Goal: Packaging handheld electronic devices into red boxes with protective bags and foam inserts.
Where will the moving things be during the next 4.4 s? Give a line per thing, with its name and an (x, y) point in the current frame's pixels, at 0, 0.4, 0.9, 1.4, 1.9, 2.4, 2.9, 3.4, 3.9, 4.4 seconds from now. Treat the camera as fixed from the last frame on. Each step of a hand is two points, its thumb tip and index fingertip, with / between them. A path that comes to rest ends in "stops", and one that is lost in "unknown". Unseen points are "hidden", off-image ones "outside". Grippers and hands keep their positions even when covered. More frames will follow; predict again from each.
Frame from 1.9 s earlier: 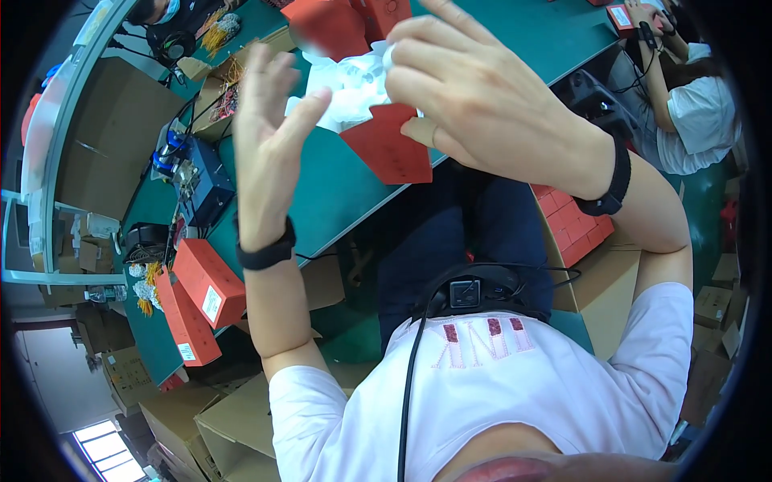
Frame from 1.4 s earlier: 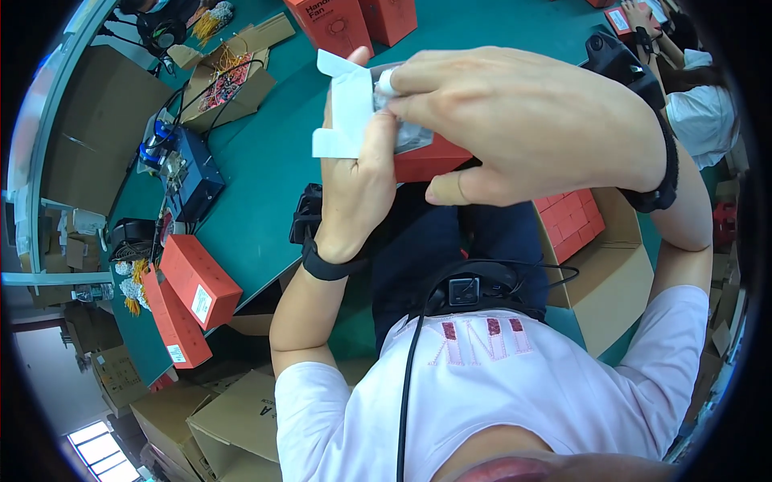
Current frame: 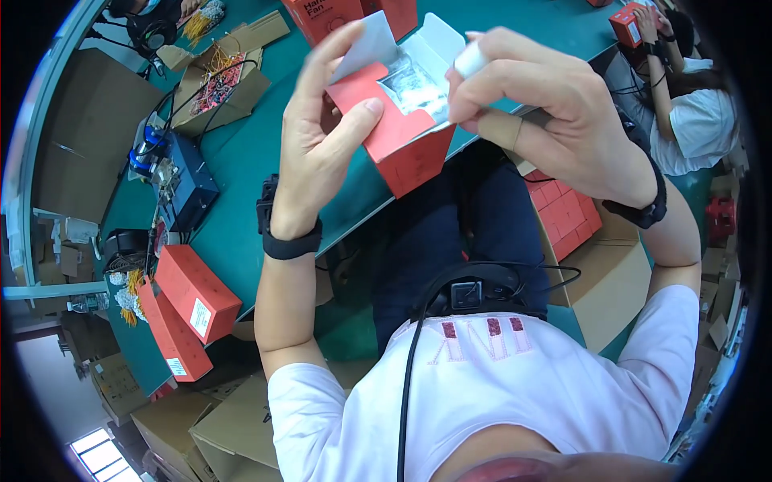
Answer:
red handheld fan box: (401, 120) (407, 117) (407, 115) (398, 114) (398, 115) (331, 195) (297, 54) (266, 79) (271, 67) (271, 67)
red handheld fan box: (197, 293) (197, 293) (197, 293) (197, 293) (197, 293) (197, 293) (197, 293) (190, 291) (295, 229) (373, 126)
left hand: (373, 95)/(352, 28) (419, 128)/(392, 73) (445, 160)/(385, 73) (441, 157)/(356, 69) (451, 158)/(358, 67) (235, 160)/(298, 125) (202, 320)/(171, 323) (224, 282)/(175, 319) (247, 311)/(259, 252) (385, 225)/(326, 111)
right hand: (481, 118)/(466, 109) (420, 70)/(413, 44) (429, 81)/(401, 48) (408, 91)/(393, 47) (420, 105)/(394, 75) (359, 213)/(272, 245) (260, 35)/outside (232, 73)/(218, 1) (361, 256)/(338, 112) (424, 176)/(391, 50)

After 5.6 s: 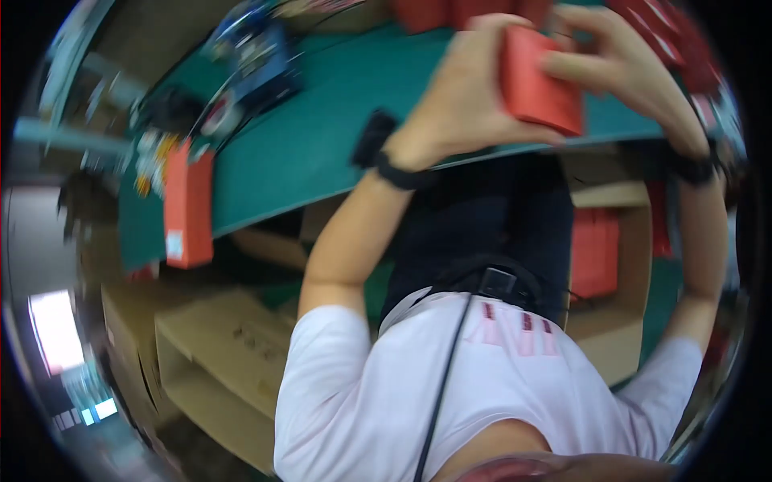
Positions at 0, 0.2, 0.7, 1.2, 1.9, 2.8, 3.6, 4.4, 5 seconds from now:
red handheld fan box: (540, 82) (529, 85) (547, 103) (539, 105) (528, 94) (516, 107) (425, 92) (414, 96) (416, 96)
white protective bag: hidden hidden hidden hidden hidden (520, 105) (481, 97) (517, 80) (525, 73)
clear plastic tray insert: hidden hidden hidden hidden hidden (540, 105) (498, 100) (556, 109) (556, 109)
left hand: (549, 141)/(524, 26) (538, 141)/(512, 27) (541, 153)/(534, 42) (530, 149)/(523, 43) (519, 123)/(519, 18) (473, 156)/(497, 90) (463, 119)/(470, 72) (486, 108)/(469, 65) (496, 114)/(471, 72)
right hand: (550, 68)/(564, 57) (542, 53)/(564, 66) (564, 78)/(577, 90) (560, 98)/(577, 93) (573, 71)/(580, 65) (592, 162)/(611, 148) (501, 76)/(507, 83) (539, 57)/(544, 56) (532, 18)/(538, 18)

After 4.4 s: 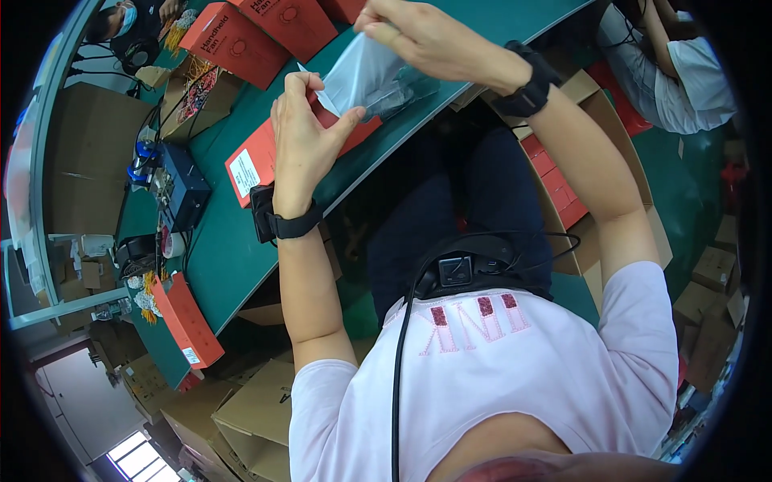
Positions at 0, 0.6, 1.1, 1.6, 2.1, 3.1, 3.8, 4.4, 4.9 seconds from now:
white protective bag: (362, 75) (351, 70) (343, 29) (360, 141) (402, 145) (379, 184) (293, 159) stops
gray handheld fan: hidden hidden hidden hidden hidden hidden (381, 171) (369, 188) (377, 194)
left hand: (362, 113)/(321, 85) (374, 112)/(325, 91) (344, 98)/(269, 55) (283, 201)/(282, 154) (258, 200)/(301, 156) (260, 230)/(289, 132) (240, 175)/(305, 109) (232, 165)/(299, 110) (226, 169)/(298, 108)
right hand: (367, 37)/(379, 29) (322, 12)/(331, 5) unknown

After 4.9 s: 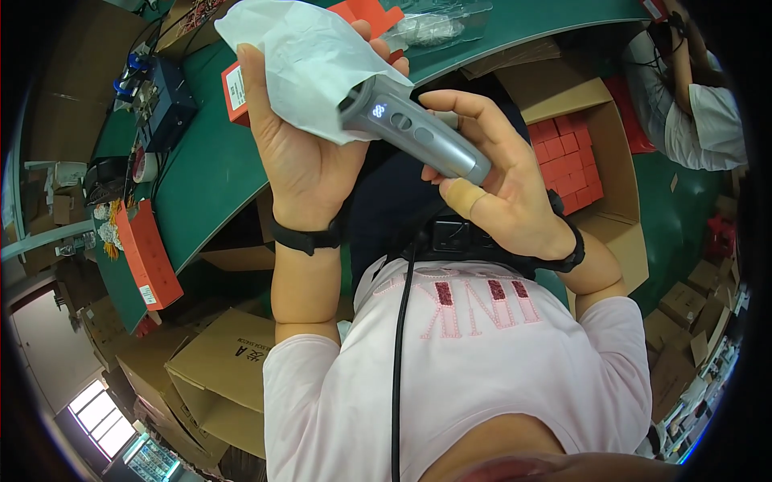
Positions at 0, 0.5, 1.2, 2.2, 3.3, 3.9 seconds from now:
red handheld fan box: (296, 63) (296, 63) (296, 63) (296, 63) (288, 77) (287, 76)
white protective bag: (308, 66) (380, 45) (404, 49) (420, 73) (410, 6) (408, 8)
gray handheld fan: (392, 118) (424, 61) hidden hidden hidden hidden
left hand: (223, 67)/(323, 16) (334, 43)/(367, 13) (420, 38)/(428, 29) (381, 48)/(428, 24) (358, 45)/(326, 5) (357, 46)/(327, 7)
right hand: (448, 183)/(424, 103) (520, 73)/(476, 58) (452, 109)/(458, 44) (519, 139)/(508, 132) (474, 1)/outside outside

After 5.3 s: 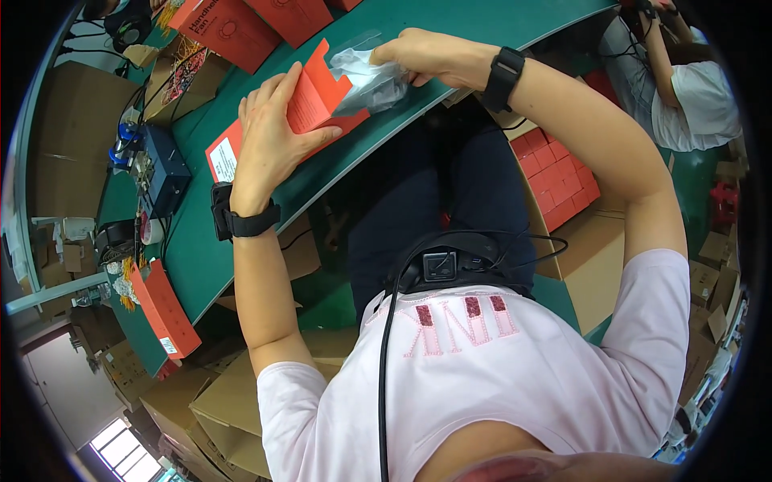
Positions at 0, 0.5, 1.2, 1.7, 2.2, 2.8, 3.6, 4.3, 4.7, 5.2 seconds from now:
red handheld fan box: (283, 123) (298, 112) (258, 126) (267, 124) (271, 127) (258, 137) (254, 136) (256, 139) (246, 138) (246, 141)
white protective bag: (364, 72) (249, 25) (160, 99) (167, 90) (199, 90) (232, 110) (245, 108) hidden hidden hidden
clear plastic tray insert: (374, 82) (273, 26) (166, 108) (179, 96) (209, 90) (235, 109) (240, 107) hidden hidden hidden
left hand: (338, 132)/(298, 66) (311, 102)/(258, 51) (221, 90)/(159, 45) (224, 93)/(160, 40) (242, 110)/(166, 24) (230, 123)/(185, 66) (237, 118)/(208, 69) (299, 147)/(198, 108) (307, 146)/(195, 109) (309, 150)/(206, 109)
right hand: (366, 56)/(381, 69) outside (219, 59)/(172, 41) (247, 64)/(195, 42) (267, 60)/(265, 38) (274, 134)/(272, 82) (274, 126)/(237, 102) (230, 135)/(223, 98) (233, 116)/(206, 89) (237, 103)/(216, 90)

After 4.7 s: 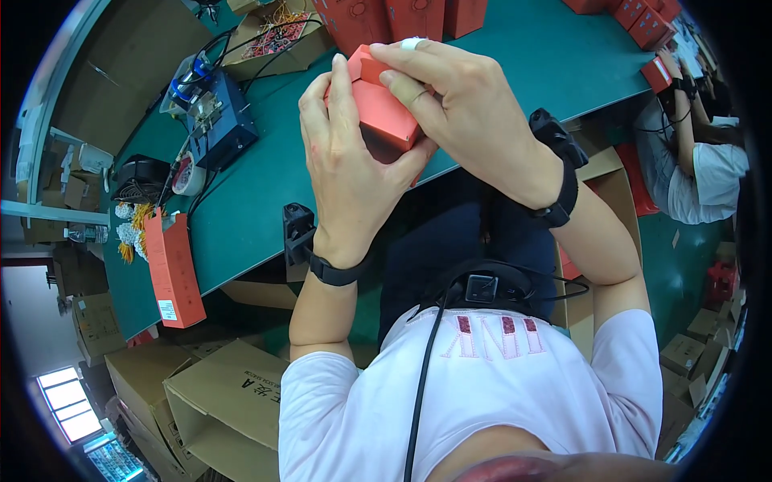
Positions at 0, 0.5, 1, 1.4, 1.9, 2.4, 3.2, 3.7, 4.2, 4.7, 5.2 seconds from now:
red handheld fan box: (382, 106) (381, 110) (380, 111) (380, 107) (439, 166) outside hidden hidden hidden hidden hidden
red handheld fan box: hidden hidden hidden hidden hidden outside outside (567, 43) (451, 91) (474, 116) (474, 101)
left hand: (424, 138)/(341, 58) (427, 142)/(360, 62) (430, 141)/(367, 94) (434, 139)/(368, 93) (336, 93)/(401, 87) (430, 120)/(417, 97) (485, 193)/(457, 136) (500, 158)/(441, 91) (477, 138)/(393, 58) (483, 162)/(444, 64) (468, 155)/(446, 51)
right hand: (392, 79)/(372, 44) (397, 70)/(375, 50) (400, 71)/(376, 51) (414, 115)/(375, 76) (478, 216)/(424, 226) outside outside/(595, 3) (587, 94)/(591, 71) (508, 138)/(524, 64) (521, 116)/(506, 78) (514, 93)/(523, 74)

